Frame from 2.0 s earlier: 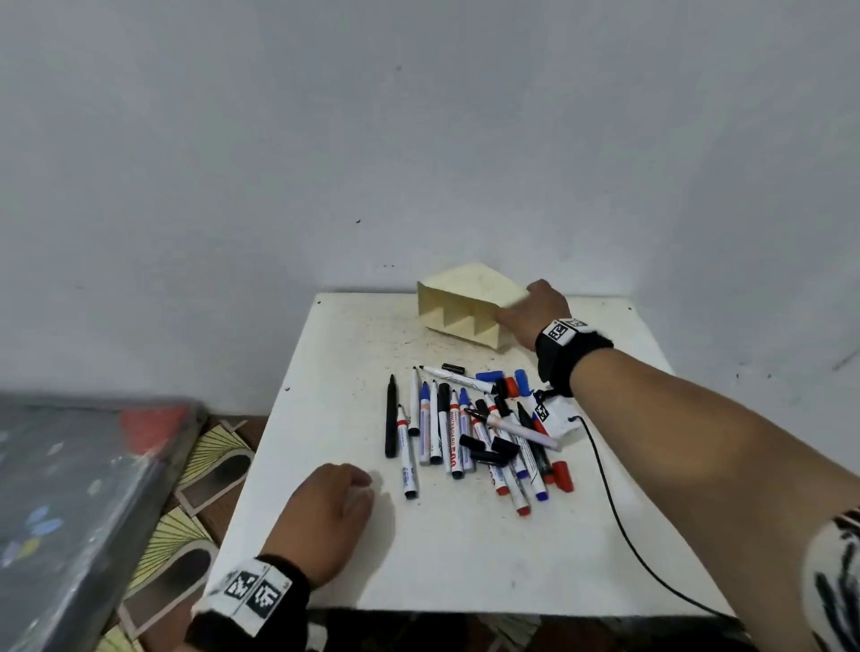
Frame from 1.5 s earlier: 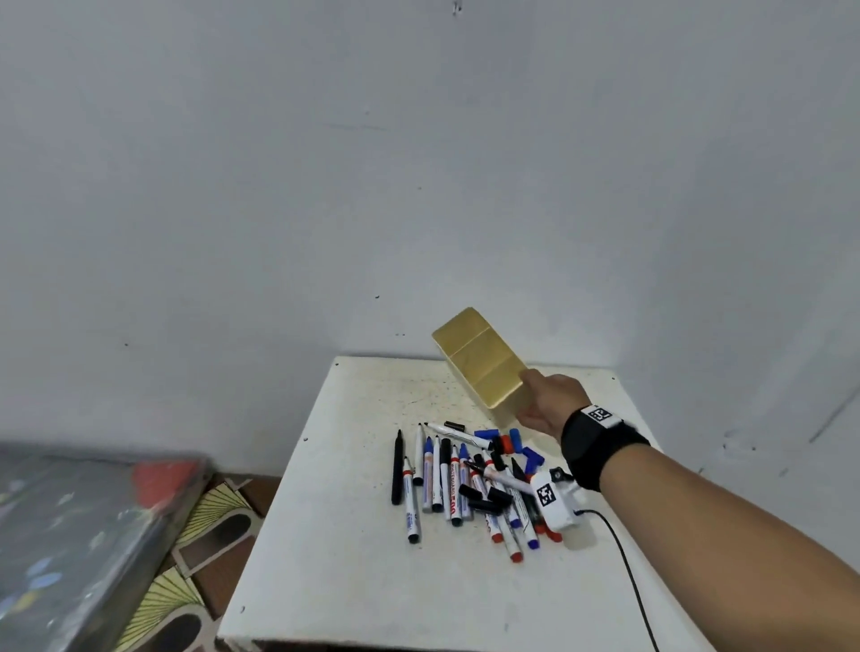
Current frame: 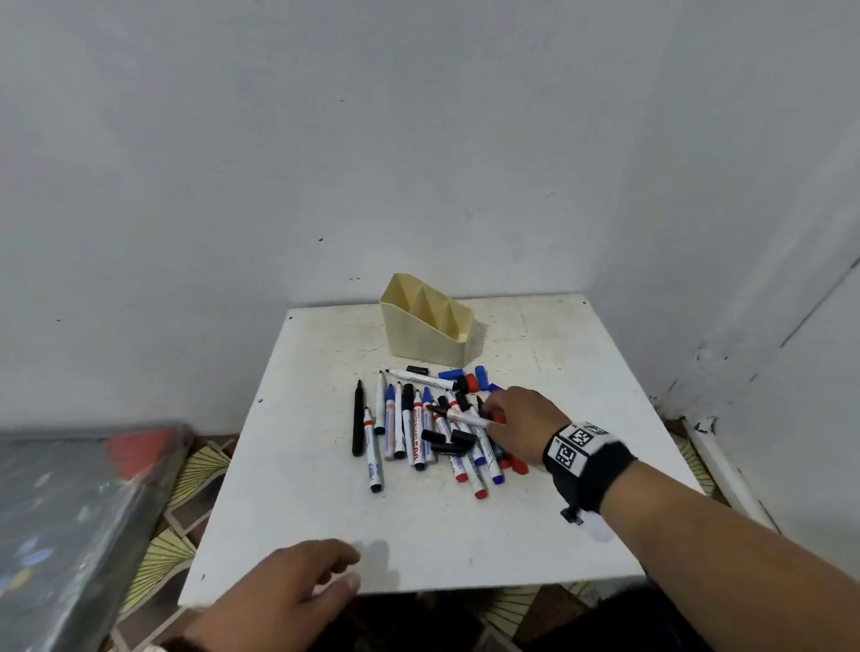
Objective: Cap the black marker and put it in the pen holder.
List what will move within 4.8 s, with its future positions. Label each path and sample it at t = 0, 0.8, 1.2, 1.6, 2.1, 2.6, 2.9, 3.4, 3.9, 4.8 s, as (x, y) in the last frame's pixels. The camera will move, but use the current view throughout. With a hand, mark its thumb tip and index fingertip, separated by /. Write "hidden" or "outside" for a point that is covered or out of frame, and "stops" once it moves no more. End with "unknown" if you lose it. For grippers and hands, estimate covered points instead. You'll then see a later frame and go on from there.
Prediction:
white marker with black tip: hidden (391, 441) (364, 477) stops

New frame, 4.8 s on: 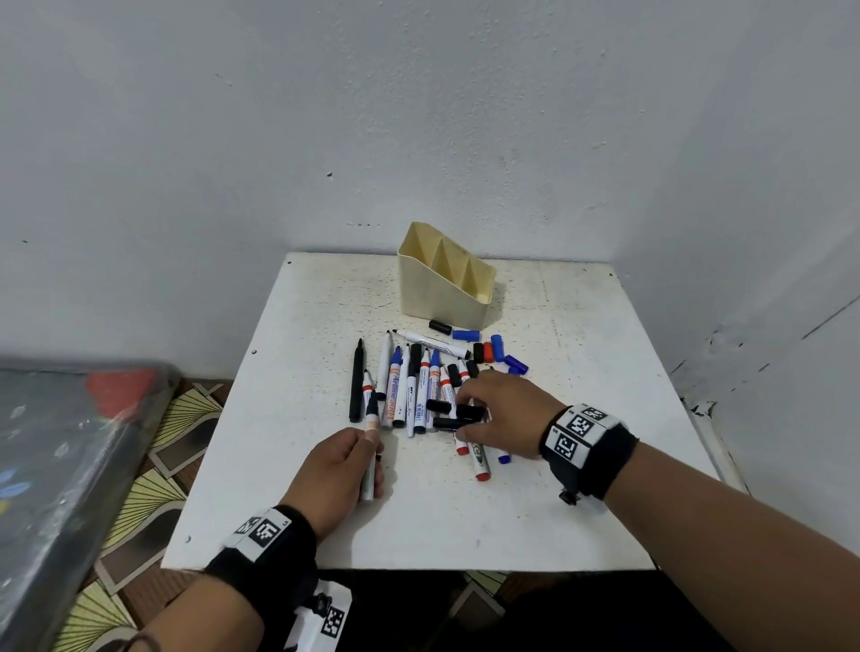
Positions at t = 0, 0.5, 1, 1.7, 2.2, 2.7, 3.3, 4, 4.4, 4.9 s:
white marker with black tip: (370, 446) (365, 444) (330, 431) (347, 420) (331, 408) (325, 411) (391, 416) (386, 418) (392, 417) (393, 424)
black marker cap: (470, 411) (498, 389) (483, 397) stops
short black marker cap: (473, 370) (473, 370) (473, 370) (473, 370) (473, 370) (461, 360) (479, 361) (516, 333) (498, 336) (467, 367)
left hand: (373, 431)/(380, 463) (368, 431)/(377, 460) (336, 420)/(350, 438) (346, 426)/(355, 439) (326, 430)/(347, 429) (326, 430)/(346, 428) (368, 444)/(380, 426) (361, 455)/(379, 429) (366, 454)/(381, 423) (373, 447)/(389, 433)
right hand: (456, 433)/(459, 406) (482, 394)/(477, 379) (491, 380)/(469, 381) (515, 427)/(530, 414) (467, 374)/(458, 361) (458, 370)/(455, 355) (507, 374)/(490, 350) (529, 356)/(505, 301) (524, 343)/(512, 324) (487, 373)/(483, 351)

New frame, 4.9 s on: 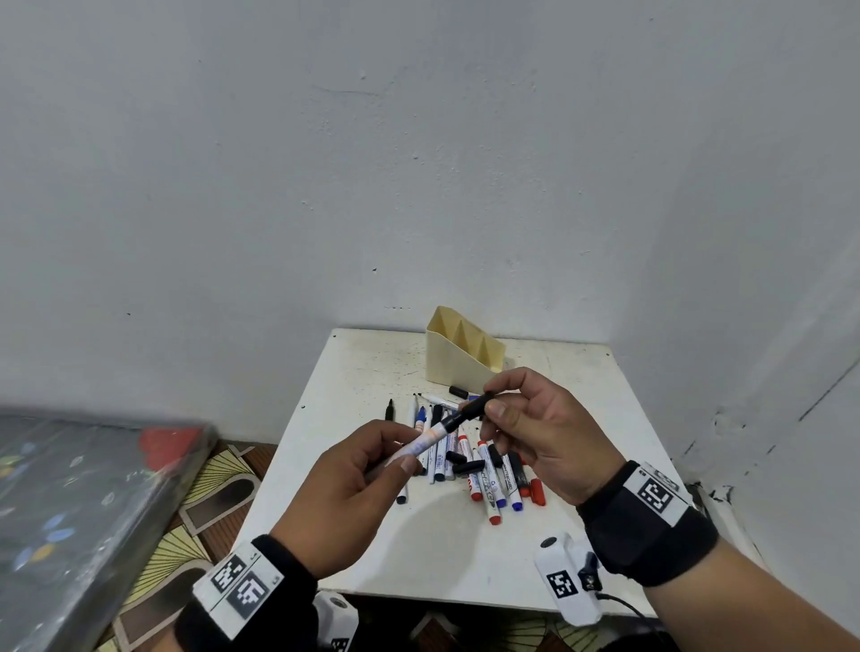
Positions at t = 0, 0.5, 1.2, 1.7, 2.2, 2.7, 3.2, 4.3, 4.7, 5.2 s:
white marker with black tip: (423, 441) (415, 478) (359, 451) (359, 451) (358, 450) (395, 410) (408, 416) (488, 375) (537, 325) (468, 298)
short black marker cap: (477, 406) (445, 460) (375, 435) stops
long black marker cap: hidden hidden (436, 413) (437, 415) (444, 388) (466, 369) (461, 363) (519, 337) (560, 294) (477, 273)
left hand: (409, 458)/(421, 446) (418, 485)/(429, 456) (360, 447)/(370, 433) (361, 450)/(365, 430) (361, 448)/(365, 432) (392, 423)/(404, 417) (406, 424)/(418, 431) (467, 366)/(469, 389) (444, 324)/(433, 347) (451, 327)/(446, 357)
right hand: (490, 406)/(488, 393) (452, 459)/(459, 445) (471, 414)/(459, 419) (444, 407)/(434, 405) (453, 397)/(439, 382) (468, 383)/(466, 353) (474, 361)/(472, 349) (512, 350)/(520, 326) (553, 305)/(561, 284) (476, 284)/(475, 265)

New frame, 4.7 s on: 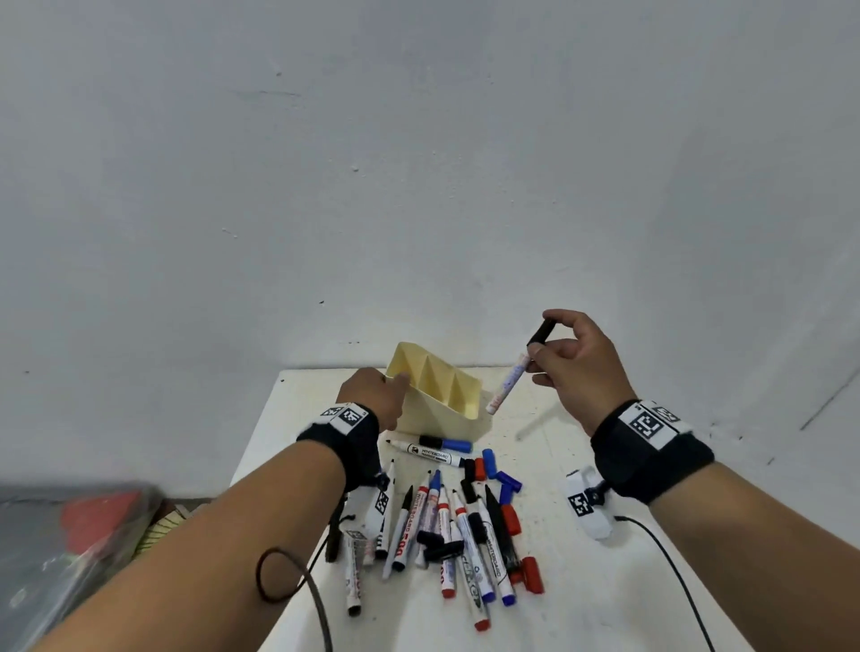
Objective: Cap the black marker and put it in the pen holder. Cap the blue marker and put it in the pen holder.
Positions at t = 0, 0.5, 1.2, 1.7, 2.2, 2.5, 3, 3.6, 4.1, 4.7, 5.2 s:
white marker with black tip: (516, 372) (431, 339) (407, 374) stops
long black marker cap: (542, 332) (441, 306) (407, 368) stops
white marker with blue end: (494, 558) (494, 558) (494, 558) (494, 558) (489, 539) (492, 528) (439, 626) (425, 623) (424, 625) (423, 626) (421, 616)
left hand: (405, 370)/(395, 398) (414, 371)/(411, 408) (400, 397)/(391, 393) outside outside outside (446, 611)/(444, 634) (431, 610)/(433, 629) (428, 612)/(434, 628) (428, 608)/(435, 624) (426, 605)/(436, 616)
right hand: (535, 345)/(542, 318) (440, 319)/(437, 296) (429, 363)/(415, 350) (513, 537)/(504, 537) (488, 561)/(501, 556) (497, 553)/(506, 566) (461, 643)/outside (506, 474)/(508, 459) (500, 459)/(499, 452) (489, 457)/(483, 454) (510, 468)/(505, 444)

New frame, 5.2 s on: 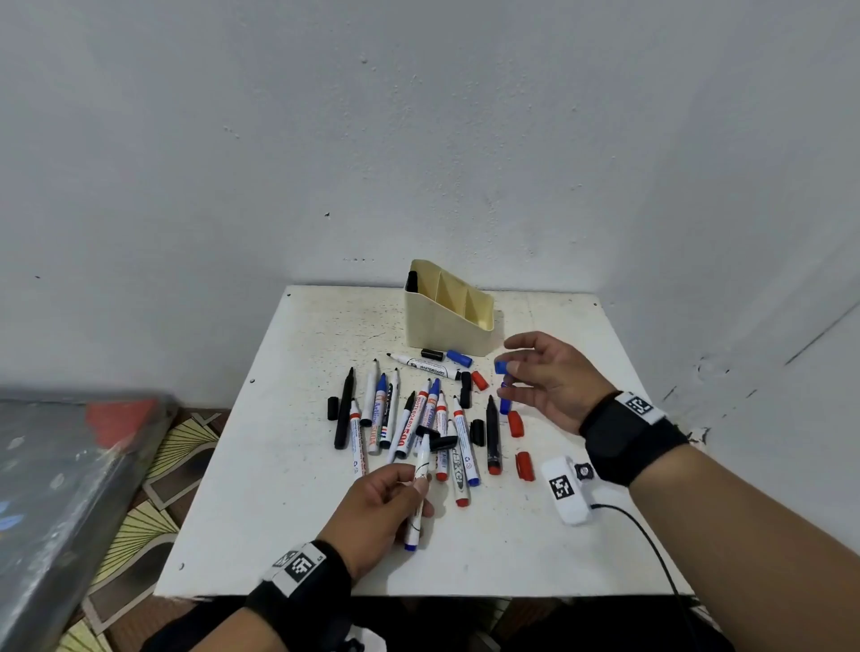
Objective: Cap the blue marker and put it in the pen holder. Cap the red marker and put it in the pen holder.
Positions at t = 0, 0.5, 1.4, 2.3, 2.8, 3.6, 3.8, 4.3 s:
white marker with blue end: (419, 492) (433, 435) (443, 449) (460, 283) (466, 308) stops
blue marker cap: (501, 366) (481, 393) (466, 429) (474, 260) (468, 305) stops
small red marker cap: (480, 380) hidden hidden hidden (554, 323) (549, 364) (547, 375) (543, 407)
left hand: (424, 480)/(433, 489) (415, 465)/(436, 469) (430, 463)/(453, 469) (388, 502)/(386, 524) (389, 495)/(389, 516) (392, 494)/(390, 517) (393, 496)/(388, 523) (492, 464)/(479, 472)
right hand: (507, 371)/(504, 350) (494, 399)/(493, 375) (475, 431)/(475, 412) (478, 265)/(477, 250) (569, 308)/(550, 301) (570, 306)/(562, 304) (571, 316)/(564, 315) (548, 414)/(543, 402)

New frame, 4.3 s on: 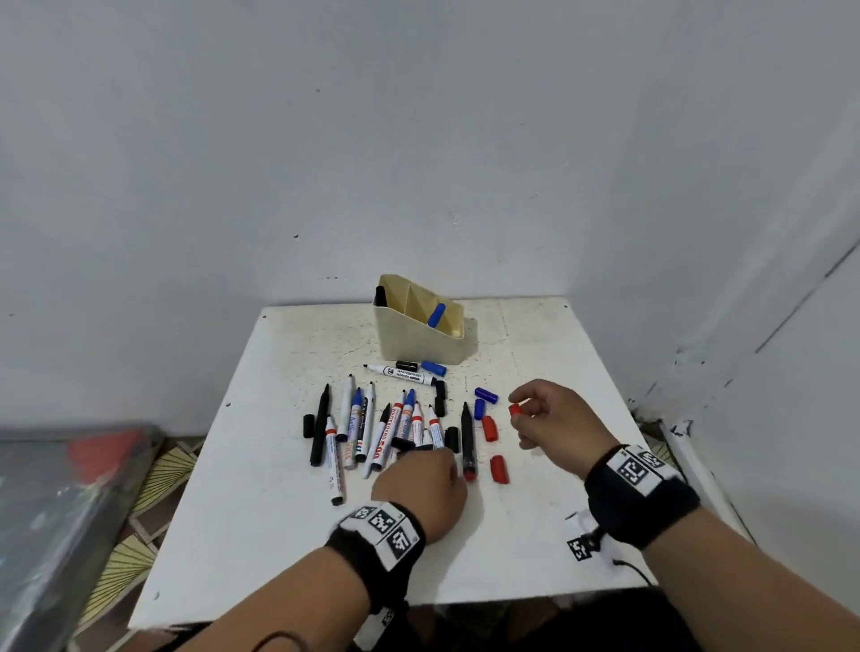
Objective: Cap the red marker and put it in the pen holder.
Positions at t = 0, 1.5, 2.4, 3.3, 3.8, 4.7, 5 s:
black-barrelled marker with red end: (468, 441) (361, 494) (338, 481) (322, 465) (322, 465) hidden hidden
white marker with red lettering: (418, 426) (418, 426) (418, 426) (413, 426) (439, 442) (407, 414) (395, 421)
red marker cap: (489, 428) (489, 428) hidden (457, 399) (494, 397) (493, 349) (471, 334)
left hand: (462, 470)/(451, 478) (369, 512)/(349, 522) (346, 497)/(326, 516) (416, 446)/(403, 445) (423, 458)/(419, 447) (388, 459)/(392, 469) (367, 473)/(381, 489)
right hand: (515, 417)/(509, 405) (597, 430)/(628, 427) (442, 385)/(445, 376) (449, 399)/(445, 384) (489, 408)/(485, 397) (510, 351)/(494, 337) (488, 342)/(473, 316)

